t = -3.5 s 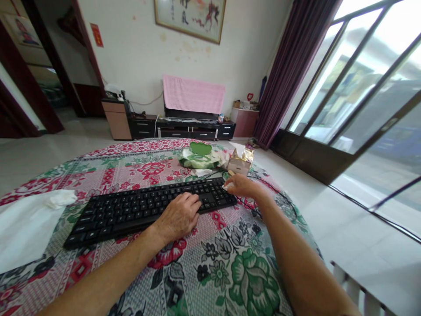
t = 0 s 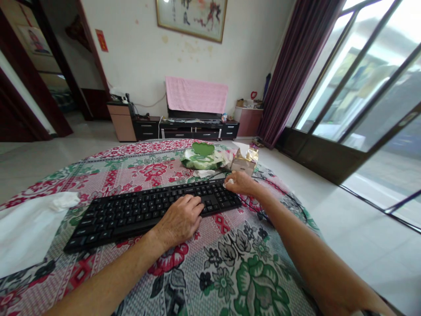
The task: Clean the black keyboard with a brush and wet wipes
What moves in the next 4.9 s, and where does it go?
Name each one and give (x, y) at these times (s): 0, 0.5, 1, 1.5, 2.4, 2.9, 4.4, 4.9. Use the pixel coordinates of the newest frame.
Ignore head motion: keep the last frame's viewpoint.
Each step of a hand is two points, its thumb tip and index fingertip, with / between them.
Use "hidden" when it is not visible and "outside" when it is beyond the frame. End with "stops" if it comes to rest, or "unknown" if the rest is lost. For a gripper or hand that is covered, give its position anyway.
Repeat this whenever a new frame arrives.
black keyboard: (158, 209) (158, 209) (158, 209) (159, 208) (161, 201) stops
left hand: (200, 217)/(204, 210) (200, 216)/(204, 209) (200, 217)/(204, 209) (200, 217)/(204, 209) (197, 209)/(203, 201) stops

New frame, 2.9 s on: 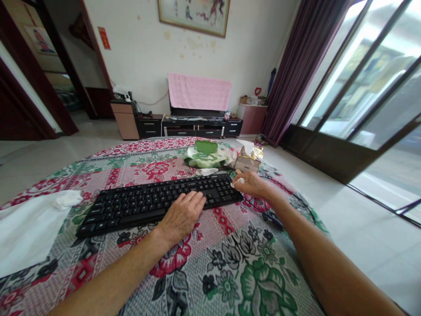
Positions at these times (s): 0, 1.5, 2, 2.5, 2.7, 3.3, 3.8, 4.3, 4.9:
small crumpled white wet wipe: (238, 182) (238, 182) (237, 184) (237, 184) (239, 187) (233, 183) (230, 179) (232, 173) (218, 177)
right hand: (235, 183)/(233, 186) (237, 183)/(235, 186) (235, 186)/(232, 188) (236, 187)/(234, 190) (238, 190)/(237, 194) (234, 185)/(228, 186) (234, 174)/(226, 179) (237, 174)/(233, 170) (224, 177)/(216, 177)

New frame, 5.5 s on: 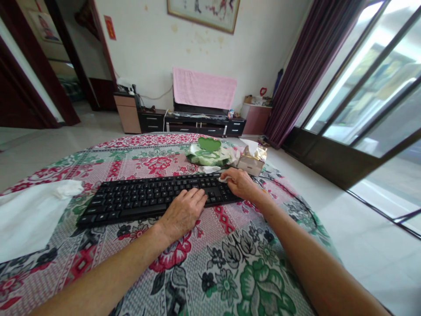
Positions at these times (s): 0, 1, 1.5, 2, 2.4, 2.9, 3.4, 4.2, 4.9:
small crumpled white wet wipe: (224, 179) (225, 187) (222, 182) (218, 189) (222, 179) (212, 181) (198, 189) (189, 183) (186, 181)
left hand: (201, 208)/(207, 197) (200, 206)/(207, 198) (201, 206)/(207, 198) (201, 206)/(206, 198) (201, 206)/(207, 198) (203, 201)/(207, 188) (193, 192)/(194, 192) (192, 186)/(191, 184) (186, 182)/(188, 181)
right hand: (230, 180)/(221, 180) (231, 184)/(227, 188) (230, 184)/(221, 183) (223, 188)/(216, 189) (229, 179)/(221, 179) (217, 183)/(212, 180) (203, 192)/(201, 189) (194, 185)/(194, 186) (203, 212)/(193, 175)

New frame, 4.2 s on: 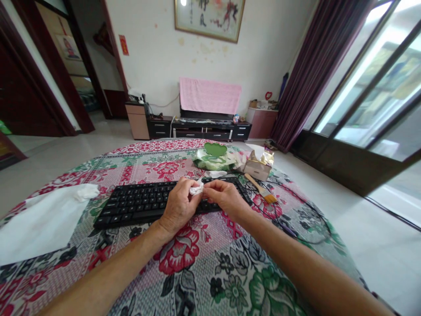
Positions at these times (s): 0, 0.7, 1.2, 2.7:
left hand: (200, 190)/(199, 188) (193, 186)/(196, 185) (191, 184)/(198, 185) (195, 188)/(201, 190)
right hand: (202, 190)/(202, 190) (211, 216)/(200, 180) (211, 215)/(202, 181) (216, 215)/(207, 180)

